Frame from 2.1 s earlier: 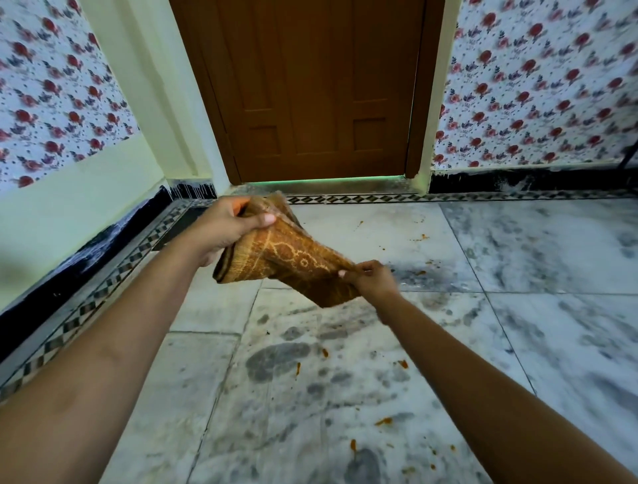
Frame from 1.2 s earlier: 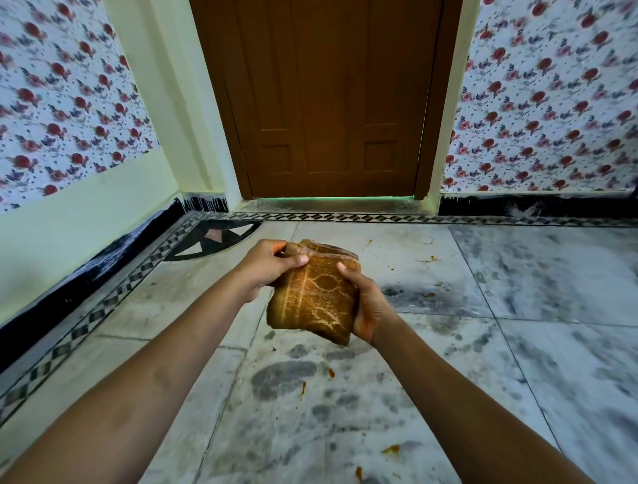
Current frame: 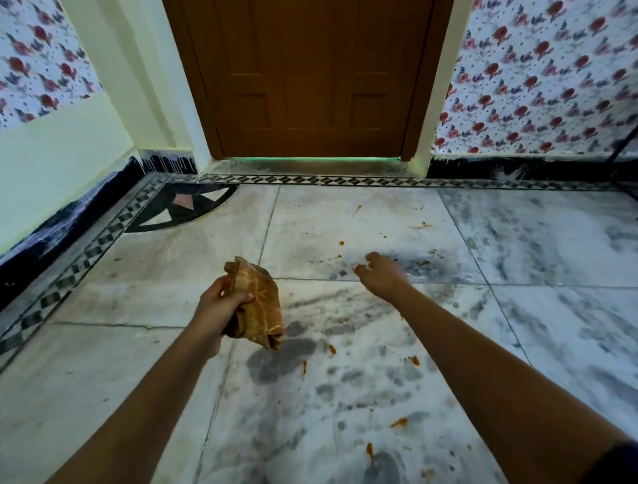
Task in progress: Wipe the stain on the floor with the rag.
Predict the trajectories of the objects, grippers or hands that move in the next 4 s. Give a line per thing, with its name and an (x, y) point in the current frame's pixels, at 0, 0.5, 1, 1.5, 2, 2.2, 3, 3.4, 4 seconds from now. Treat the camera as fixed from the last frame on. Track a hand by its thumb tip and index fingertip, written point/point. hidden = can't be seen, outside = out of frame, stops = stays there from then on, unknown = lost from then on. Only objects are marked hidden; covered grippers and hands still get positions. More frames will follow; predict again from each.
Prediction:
orange-brown patterned rag: (255, 302) (275, 243) (280, 252) (291, 222) (294, 221) (301, 239) (286, 203) (324, 222) (333, 209)
left hand: (252, 293)/(244, 277) (278, 235)/(272, 226) (293, 236)/(281, 231) (311, 217)/(300, 207) (313, 219)/(303, 209) (317, 240)/(313, 226) (301, 198)/(291, 191) (336, 223)/(336, 210) (348, 211)/(346, 198)
right hand: (354, 264)/(366, 255) (350, 266)/(359, 247) (343, 249)/(356, 236) stops

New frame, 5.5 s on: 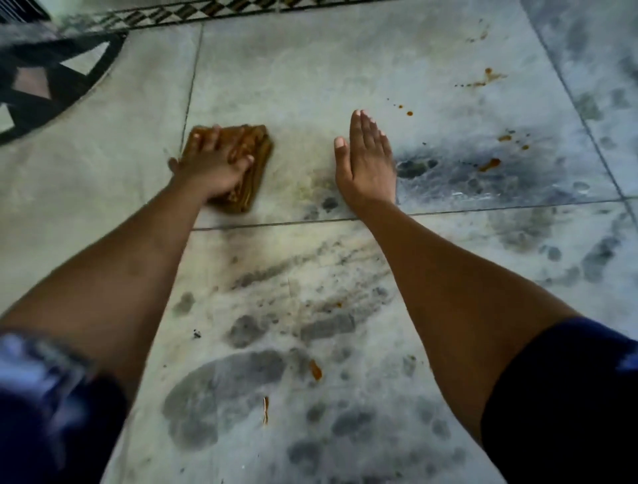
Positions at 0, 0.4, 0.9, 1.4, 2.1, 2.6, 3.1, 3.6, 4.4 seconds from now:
orange-brown patterned rag: (227, 166) (232, 202) (305, 200) (373, 186) (376, 145) (398, 144) (397, 151) (417, 61) (448, 67)
left hand: (252, 155)/(236, 128) (252, 196)/(234, 163) (334, 201)/(321, 156) (413, 187)/(399, 144) (402, 143)/(396, 105) (430, 149)/(413, 103) (435, 165)/(420, 114) (454, 57)/(436, 31) (469, 68)/(465, 42)
right hand: (341, 141)/(358, 114) (357, 176)/(374, 149) (369, 175)/(379, 145) (506, 184)/(550, 161) (503, 187)/(550, 160) (502, 187)/(550, 160) (515, 177)/(558, 148) (546, 156)/(581, 129) (546, 154)/(581, 129)

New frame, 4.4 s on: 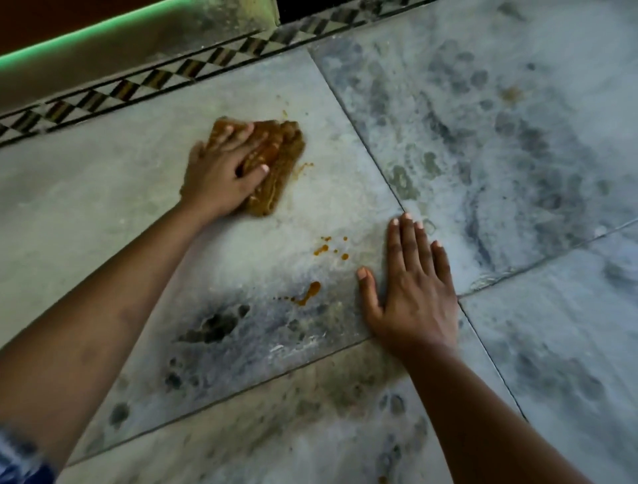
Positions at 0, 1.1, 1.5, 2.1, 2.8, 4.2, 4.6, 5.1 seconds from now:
orange-brown patterned rag: (249, 165) (283, 197) (297, 174) (296, 243) (286, 204) (291, 346) (209, 345) (65, 386)
left hand: (269, 164)/(261, 130) (309, 203)/(301, 155) (334, 179)/(324, 133) (326, 248)/(326, 202) (319, 201)/(296, 166) (326, 365)/(319, 300) (254, 356)/(236, 295) (83, 388)/(69, 339)
right hand: (363, 267)/(398, 218) (363, 267)/(397, 219) (362, 267)/(396, 220) (369, 267)/(397, 216) (376, 256)/(402, 215) (379, 257)/(400, 216) (311, 351)/(335, 282) (231, 412)/(258, 341)

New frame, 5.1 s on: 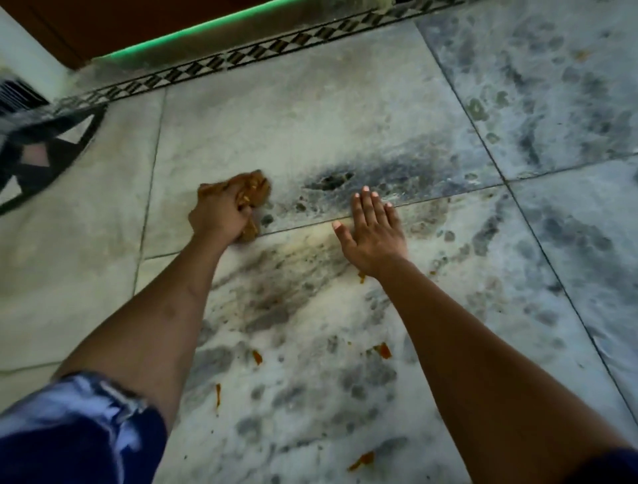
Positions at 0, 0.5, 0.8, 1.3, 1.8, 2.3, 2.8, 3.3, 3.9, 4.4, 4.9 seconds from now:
orange-brown patterned rag: (237, 203) (98, 306) (126, 371) (225, 321) (192, 325) (150, 371) (210, 329) (259, 316) (291, 288) (336, 334) (352, 389)
left hand: (247, 204)/(243, 177) (85, 313)/(104, 266) (121, 371)/(117, 327) (251, 317)/(235, 281) (221, 319)/(202, 285) (176, 362)/(159, 327) (233, 326)/(213, 288) (278, 317)/(272, 277) (313, 289)/(306, 251) (366, 347)/(352, 296) (389, 403)/(366, 344)
right hand: (338, 223)/(358, 192) (264, 293)/(283, 249) (258, 362)/(278, 307) (281, 367)/(296, 316) (282, 365)/(295, 317) (280, 368)/(295, 318) (295, 395)/(313, 332) (397, 395)/(422, 322) (472, 378)/(510, 323) stops

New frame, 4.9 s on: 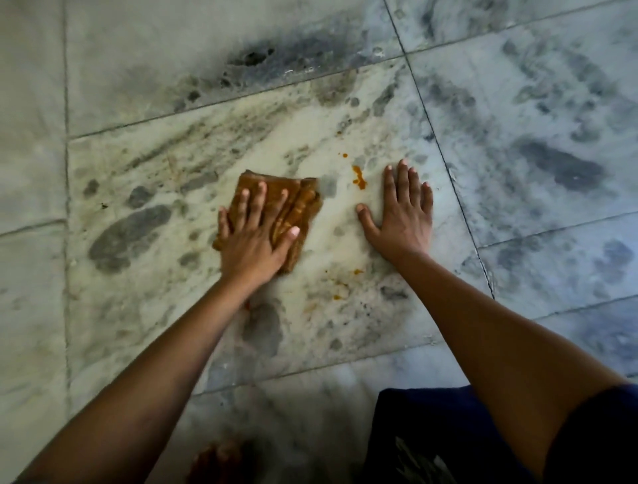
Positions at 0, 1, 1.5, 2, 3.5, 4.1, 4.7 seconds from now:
orange-brown patterned rag: (271, 220) (355, 150) (340, 123) (335, 115) (377, 265) (374, 265) (324, 266)
left hand: (299, 225)/(282, 187) (385, 158)/(378, 123) (372, 133)/(356, 101) (355, 115)/(352, 90) (408, 294)/(399, 249) (402, 289)/(393, 246) (351, 281)/(336, 243)
right hand: (360, 205)/(391, 164) (400, 203)/(425, 165) (404, 203)/(424, 166) (405, 201)/(425, 166) (445, 260)/(459, 220) (441, 256)/(461, 220) (411, 252)/(425, 212)

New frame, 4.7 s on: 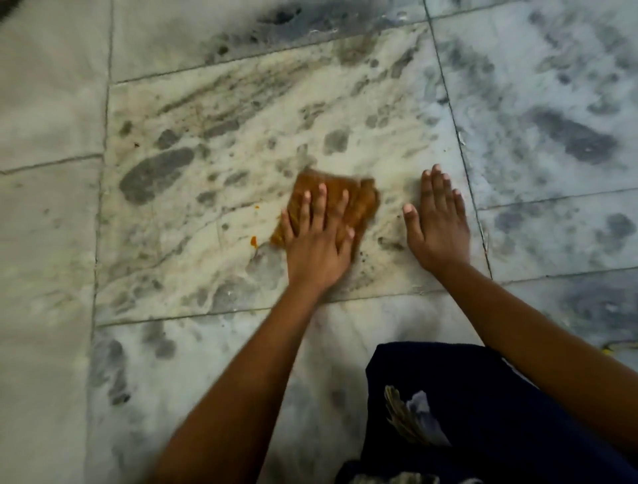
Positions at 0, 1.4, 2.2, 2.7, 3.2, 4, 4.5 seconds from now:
orange-brown patterned rag: (327, 213) (277, 253) (176, 202) (152, 255) (222, 248) (231, 172) (185, 226)
left hand: (351, 228)/(341, 193) (297, 270)/(285, 232) (202, 206)/(184, 182) (173, 260)/(147, 233) (241, 274)/(240, 239) (246, 193)/(248, 159) (169, 191)/(191, 205)
right hand: (410, 203)/(429, 170) (356, 201)/(368, 166) (297, 211)/(305, 179) (296, 211)/(305, 178) (297, 211)/(305, 179) (294, 211)/(303, 180) (275, 185)/(283, 146)

